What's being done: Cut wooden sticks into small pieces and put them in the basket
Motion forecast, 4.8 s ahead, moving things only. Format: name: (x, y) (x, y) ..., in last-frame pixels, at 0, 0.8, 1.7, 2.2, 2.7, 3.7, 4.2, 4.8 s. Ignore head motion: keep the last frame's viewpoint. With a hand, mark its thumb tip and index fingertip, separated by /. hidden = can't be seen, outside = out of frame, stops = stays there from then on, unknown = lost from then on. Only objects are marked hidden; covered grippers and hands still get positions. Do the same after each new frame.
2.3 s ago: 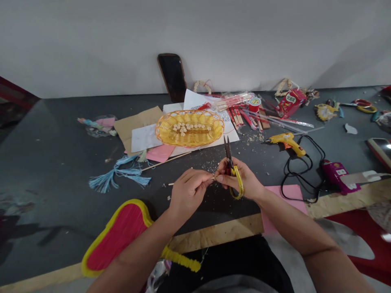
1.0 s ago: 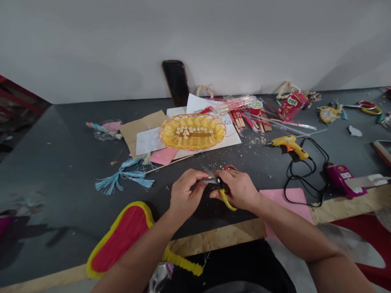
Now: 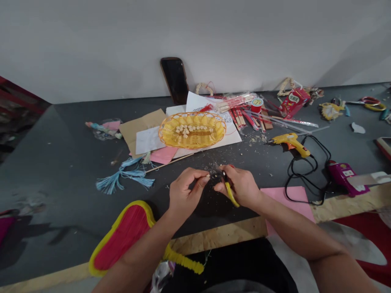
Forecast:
scissors with yellow and red handles: (225, 180) (218, 185) (220, 182) (219, 183) (220, 180) (217, 183) (217, 184) (218, 186)
right hand: (211, 189)/(216, 173) (206, 199)/(213, 177) (208, 196)/(215, 175) (210, 192)/(216, 178) (208, 194)/(214, 173) (205, 193)/(213, 175) (206, 191)/(214, 177) (205, 195)/(214, 178)

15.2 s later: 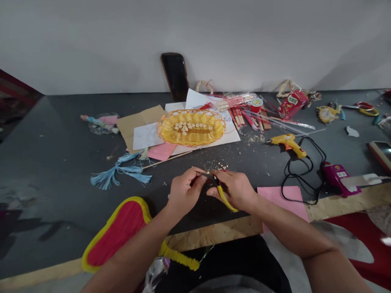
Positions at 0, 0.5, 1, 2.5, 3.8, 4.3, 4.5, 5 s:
scissors with yellow and red handles: (217, 181) (216, 182) (226, 172) (218, 181) (217, 181) (217, 182) (219, 180) (216, 180)
thin wooden stick: (206, 173) (206, 173) (197, 174) (190, 184) stops
right hand: (205, 194)/(209, 177) (204, 193)/(212, 179) (222, 177)/(215, 186) (207, 192)/(212, 174) (207, 191)/(214, 174) (208, 192)/(213, 178) (209, 189)/(213, 175) (206, 190)/(213, 171)

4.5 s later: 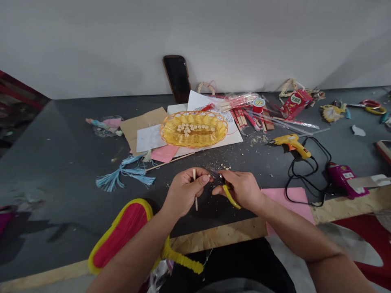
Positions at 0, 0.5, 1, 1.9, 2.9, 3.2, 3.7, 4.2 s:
scissors with yellow and red handles: (223, 181) (219, 181) (220, 181) (221, 181) (236, 166) (239, 162) (222, 179) (221, 181)
thin wooden stick: (195, 189) (195, 188) (196, 188) (195, 189) (194, 181) (192, 183) (207, 172) (209, 176)
left hand: (210, 175)/(207, 179) (209, 178)/(207, 177) (210, 176)/(208, 177) (211, 178)/(208, 177) (212, 175)/(209, 177) (208, 168)/(207, 168) (209, 176)/(209, 175) (210, 179)/(211, 178)
right hand: (213, 191)/(217, 177) (210, 192)/(216, 172) (213, 189)/(218, 174) (212, 191)/(218, 173) (225, 171)/(226, 159) (229, 166)/(229, 157) (212, 189)/(216, 172) (210, 196)/(214, 173)

